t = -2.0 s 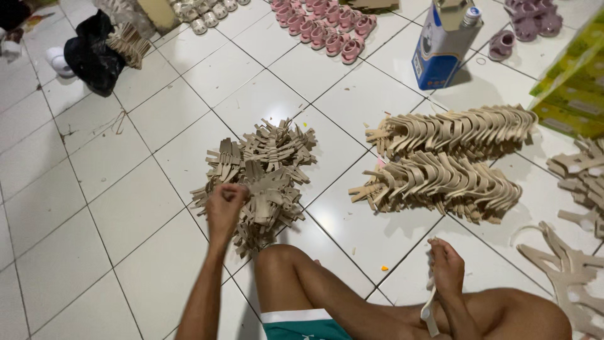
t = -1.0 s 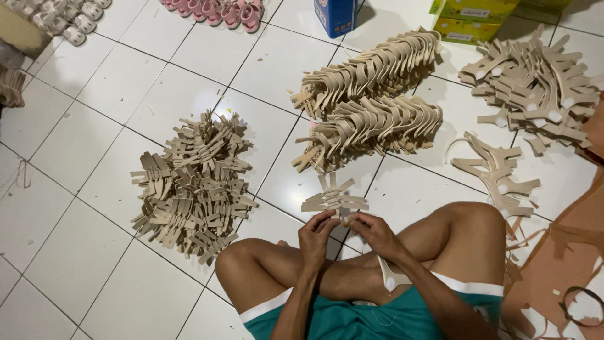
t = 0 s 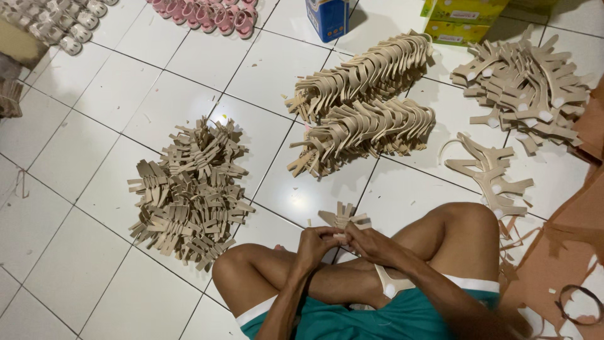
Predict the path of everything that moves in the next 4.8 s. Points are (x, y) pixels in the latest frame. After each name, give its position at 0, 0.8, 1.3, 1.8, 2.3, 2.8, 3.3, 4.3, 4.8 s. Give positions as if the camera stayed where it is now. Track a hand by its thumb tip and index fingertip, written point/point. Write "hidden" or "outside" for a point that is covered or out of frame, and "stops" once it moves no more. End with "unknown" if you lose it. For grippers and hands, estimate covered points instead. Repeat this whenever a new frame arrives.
beige woven sandal upper: (343, 221) (347, 198) (342, 208) (348, 200) (336, 196) (338, 199) (284, 159) (297, 149) (298, 151)
beige Y-shaped sandal strap: (390, 281) (364, 233) (356, 256) (339, 232) (342, 224) (337, 219) (301, 160) (310, 151) (311, 145)
left hand: (342, 238)/(342, 230) (327, 219)/(319, 206) (346, 244)/(356, 227) (346, 232)/(347, 227) (336, 224)/(342, 219) (333, 224)/(346, 219) (291, 156)/(293, 166) (311, 149)/(309, 154) (293, 220)/(291, 225)
right hand: (351, 242)/(350, 237) (358, 205)/(354, 206) (354, 202)/(351, 202) (361, 195)/(356, 195) (351, 215)/(346, 208) (351, 208)/(348, 201) (345, 213)/(337, 212) (324, 232)/(325, 225) (453, 179)/(463, 166)

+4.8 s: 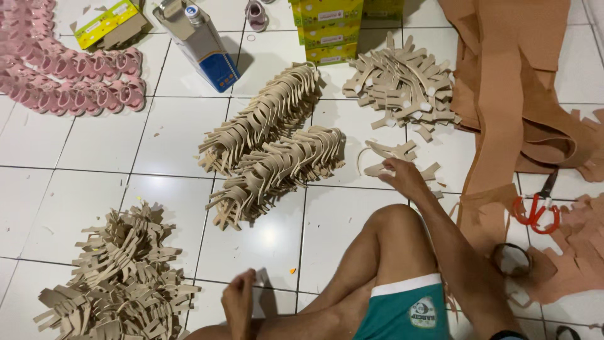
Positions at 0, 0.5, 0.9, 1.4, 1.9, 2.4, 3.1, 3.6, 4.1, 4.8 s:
beige Y-shaped sandal strap: (404, 164) (386, 201) (327, 282) (340, 284) (341, 278) (342, 277) (349, 292) (354, 295) (341, 287) (331, 278)
beige woven sandal upper: hidden hidden hidden hidden (123, 326) (144, 307) (278, 244) (294, 256) (290, 240) (291, 238)
left hand: (249, 268)/(250, 272) (279, 257)/(280, 255) (282, 249)/(283, 246) (267, 246)/(261, 240) (141, 314)/(124, 333) (164, 313)/(158, 308) (285, 265)/(282, 257) (303, 272)/(301, 263) (297, 260)/(295, 250) (279, 255)/(271, 253)
right hand: (377, 175)/(381, 160) (360, 191)/(348, 169) (283, 258)/(281, 249) (304, 241)/(304, 239) (307, 234)/(307, 231) (302, 237)/(300, 231) (300, 261)/(295, 258) (310, 273)/(312, 264) (305, 260)/(304, 255) (296, 247)/(295, 239)

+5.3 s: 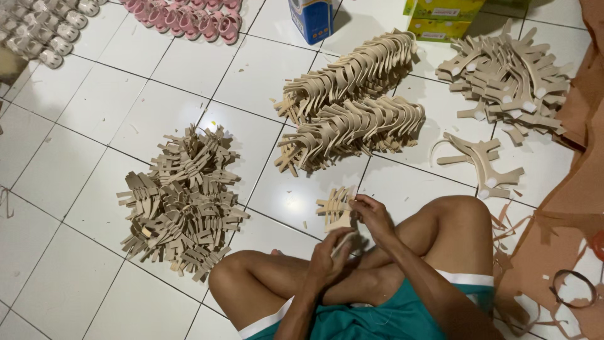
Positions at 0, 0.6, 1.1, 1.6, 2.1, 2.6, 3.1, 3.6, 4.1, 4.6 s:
beige Y-shaped sandal strap: (342, 231) (341, 226) (338, 227) (296, 216) (294, 153) stops
beige woven sandal upper: (335, 205) (331, 201) (321, 206) (277, 205) (282, 148) (281, 155) stops
beige Y-shaped sandal strap: (480, 160) (480, 160) (480, 160) (480, 160) (480, 160) (480, 160) (501, 137) (328, 209) (354, 213) (348, 221)
left hand: (349, 242)/(351, 229) (331, 225)/(338, 221) (327, 224)/(335, 216) (312, 213)/(307, 206) (292, 142)/(299, 148) (276, 184)/(275, 182) (309, 229)/(308, 224) (304, 205)/(307, 203) (312, 212)/(318, 214) (324, 212)/(323, 208)
right hand: (350, 201)/(347, 199) (342, 216)/(338, 211) (344, 213)/(341, 205) (337, 214)/(330, 207) (331, 227)/(327, 222) (390, 179)/(391, 169) (483, 151)/(501, 146) (337, 218)/(343, 208) (344, 201)/(344, 178) (330, 220)/(327, 203)

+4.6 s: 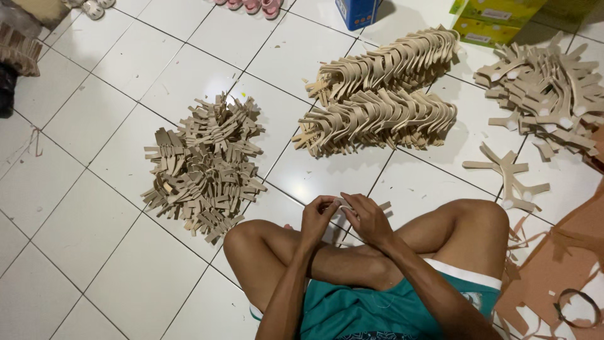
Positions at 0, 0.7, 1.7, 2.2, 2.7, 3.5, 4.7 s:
beige Y-shaped sandal strap: (363, 212) (360, 239) (365, 248) (356, 245) (358, 252) (366, 255) (374, 257)
beige woven sandal upper: hidden hidden (214, 174) (294, 182) (336, 192) (331, 194) (345, 207)
left hand: (338, 202)/(336, 198) (339, 210)/(340, 206) (226, 175)/(228, 167) (277, 158)/(276, 157) (334, 217)/(330, 203) (331, 218)/(330, 207) (343, 222)/(342, 215)
right hand: (343, 211)/(343, 193) (343, 213)/(341, 209) (353, 210)/(353, 204) (331, 212)/(325, 207) (338, 206)/(335, 200) (344, 219)/(339, 216) (352, 224)/(353, 221)

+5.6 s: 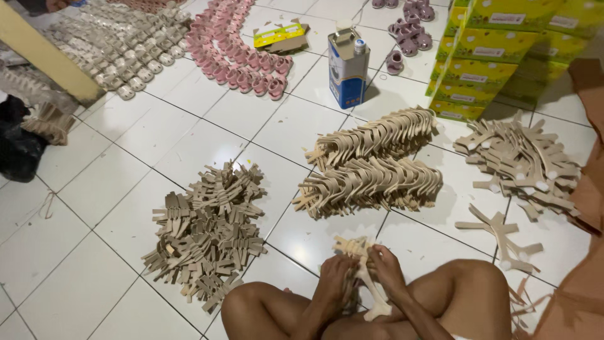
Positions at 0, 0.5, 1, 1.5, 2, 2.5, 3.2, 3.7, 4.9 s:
beige Y-shaped sandal strap: (374, 294) (379, 312) (346, 275) (357, 280) (353, 279) (320, 249) (309, 206) stops
beige woven sandal upper: (353, 248) (353, 250) (349, 246) (347, 246) (335, 254) (306, 239) (297, 203) (294, 208) (294, 208)
beige Y-shaped sandal strap: (498, 233) (498, 233) (498, 233) (498, 233) (498, 233) (498, 233) (498, 233) (505, 242) (363, 316)
left hand: (352, 276)/(352, 257) (370, 307)/(378, 288) (346, 279)/(343, 269) (345, 279)/(348, 273) (347, 277)/(350, 274) (309, 252)/(310, 249) (299, 199)/(299, 206) (295, 270)/(298, 276) (232, 247)/(229, 245)
right hand: (368, 246)/(366, 247) (368, 249)/(369, 255) (367, 255)/(357, 259) (364, 260)/(366, 261) (354, 265)/(359, 263) (352, 267)/(345, 261) (366, 262)/(363, 256) (481, 232)/(483, 215) (350, 275)/(350, 267)

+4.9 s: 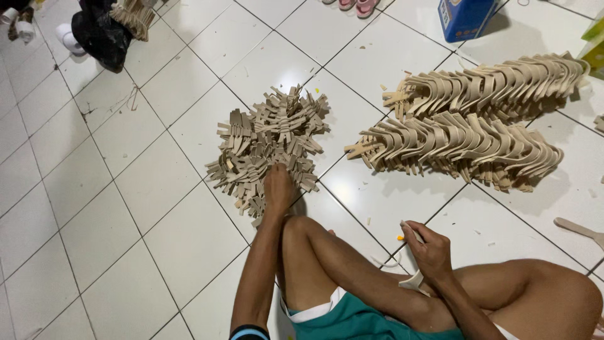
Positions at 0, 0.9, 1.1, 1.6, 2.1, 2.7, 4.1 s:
beige Y-shaped sandal strap: (415, 276) (419, 282) (416, 288) (424, 292) (422, 298) stops
beige woven sandal upper: (277, 167) (366, 193) (369, 204) (376, 217) (373, 222) (376, 230) (382, 232)
left hand: (290, 171)/(287, 168) (365, 221)/(364, 207) (366, 227)/(367, 217) (369, 244)/(369, 234) (371, 247)/(372, 238) (374, 242)/(373, 236) (377, 253)/(380, 241)
right hand: (404, 230)/(406, 222) (399, 230)/(394, 226) (387, 239)/(381, 235) (384, 247)/(380, 242) (383, 250)/(384, 239) (383, 246)/(382, 248) (387, 256)/(385, 254)

